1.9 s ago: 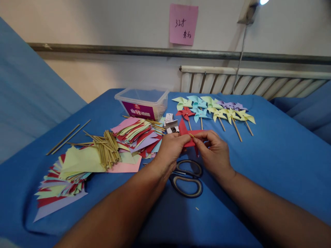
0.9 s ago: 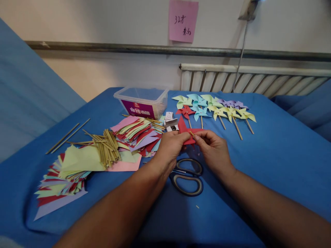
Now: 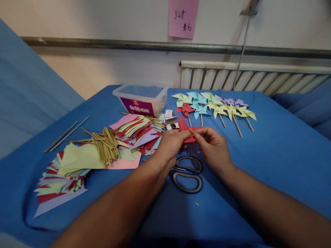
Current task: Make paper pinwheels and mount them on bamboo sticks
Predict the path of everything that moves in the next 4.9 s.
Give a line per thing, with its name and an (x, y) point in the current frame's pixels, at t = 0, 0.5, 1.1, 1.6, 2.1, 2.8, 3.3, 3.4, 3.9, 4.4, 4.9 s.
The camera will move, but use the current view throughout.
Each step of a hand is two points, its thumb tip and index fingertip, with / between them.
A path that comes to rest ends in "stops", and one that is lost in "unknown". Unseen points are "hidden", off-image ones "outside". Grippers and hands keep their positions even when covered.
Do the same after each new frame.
red paper pinwheel: (189, 132) (188, 130) (187, 130) (188, 130) (188, 131) (187, 129) (188, 126) (188, 126) (187, 123) stops
left hand: (194, 133)/(189, 138) (192, 133)/(185, 138) (191, 133)/(186, 138) (191, 133)/(187, 138) (192, 133)/(186, 138) (192, 134)/(187, 138) (194, 131)/(191, 133) (194, 131)/(191, 133) (194, 129)/(189, 133) (193, 127)/(190, 132) (191, 127)/(188, 132)

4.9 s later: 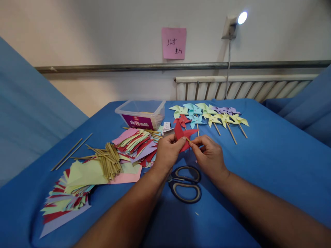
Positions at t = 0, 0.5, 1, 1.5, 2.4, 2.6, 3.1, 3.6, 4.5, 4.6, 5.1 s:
red paper pinwheel: (183, 135) (182, 136) (195, 133) (189, 137) (190, 143) stops
bamboo stick: (189, 141) (188, 143) (192, 152) (197, 164) (184, 175) (182, 175) (180, 172) (184, 172) (189, 177) stops
left hand: (188, 138)/(185, 143) (186, 139)/(185, 141) (179, 127)/(182, 130) (189, 138)/(185, 137) (191, 140)/(190, 139) (191, 140)/(191, 141) (193, 144)/(189, 143) (192, 141)/(188, 143) (189, 137)/(189, 141) (187, 135)/(188, 140) (190, 139)/(188, 143)
right hand: (192, 144)/(192, 147) (191, 144)/(190, 148) (195, 137)/(194, 139) (189, 141)/(188, 142) (196, 137)/(194, 140) (195, 138)/(193, 142) (193, 138)/(193, 140) (194, 140)/(196, 133) (191, 141)/(194, 142) stops

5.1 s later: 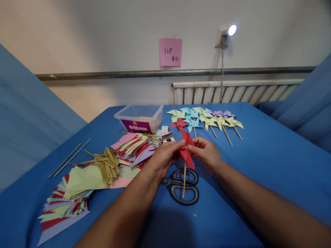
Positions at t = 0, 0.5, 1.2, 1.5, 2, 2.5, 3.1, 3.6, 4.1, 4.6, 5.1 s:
red paper pinwheel: (186, 147) (185, 148) (183, 143) (183, 143) (181, 141) (173, 137) (174, 136) (182, 130) (181, 126) (181, 128) (182, 128)
bamboo stick: (185, 179) (184, 180) (194, 171) (196, 170) (190, 158) (185, 149) (182, 158) (188, 148) (185, 141) (189, 143) (188, 143)
left hand: (187, 142)/(185, 146) (187, 147)/(186, 147) (185, 143)/(180, 144) (186, 143)/(182, 142) (183, 140)/(179, 141) (177, 135)/(172, 136) (176, 135)/(172, 135) (173, 135)/(173, 134) (169, 137)/(167, 134) (166, 136)/(165, 132) (134, 128)/(131, 126)
right hand: (187, 146)/(189, 146) (186, 145)/(188, 143) (184, 151)/(189, 133) (186, 149)/(190, 133) (188, 147)/(189, 146) (183, 149)/(185, 152) (176, 155)/(181, 156) (186, 145)/(188, 148) (188, 139)/(189, 143) (186, 140)/(191, 147) (179, 154)/(185, 164)

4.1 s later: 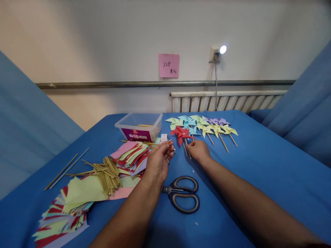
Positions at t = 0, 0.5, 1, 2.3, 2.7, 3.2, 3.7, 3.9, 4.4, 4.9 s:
pink paper square: (122, 149) (122, 149) hidden hidden (119, 147) (119, 148) (112, 133) (160, 137) (189, 144) (182, 146)
left hand: (170, 145)/(169, 142) (167, 144)/(167, 140) (137, 137)/(134, 135) unknown
right hand: (188, 146)/(189, 151) (186, 148)/(190, 154) (180, 162)/(186, 172) (176, 169)/(178, 174) (176, 170)/(178, 174) (175, 170)/(177, 175) (177, 165)/(178, 170) (190, 149)/(181, 152) (191, 144)/(189, 146) (185, 151)/(184, 151)

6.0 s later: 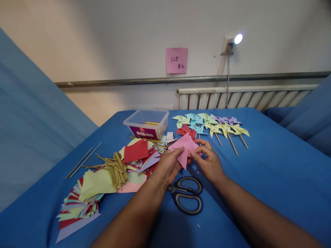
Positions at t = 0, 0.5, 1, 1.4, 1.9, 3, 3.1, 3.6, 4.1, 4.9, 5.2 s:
pink paper square: (184, 148) (187, 150) (188, 149) (186, 150) (192, 158) (196, 150) (195, 150) (192, 153) (181, 146) (188, 150) (188, 150)
left hand: (186, 148)/(187, 144) (191, 152)/(191, 146) (194, 155)/(194, 147) (192, 153)/(192, 148) (192, 161)/(192, 159) (194, 149)/(194, 151) (195, 150)/(195, 153) (196, 155)/(194, 151) (183, 147)/(181, 143) (192, 153)/(188, 151) (193, 153)/(190, 151)
right hand: (192, 153)/(192, 156) (190, 154)/(193, 159) (191, 153)/(195, 159) (193, 152)/(196, 155) (190, 157)/(193, 150) (198, 148)/(198, 144) (197, 149)/(198, 144) (194, 151)/(197, 147) (194, 158)/(196, 145) (193, 154)/(195, 158) (193, 155)/(196, 158)

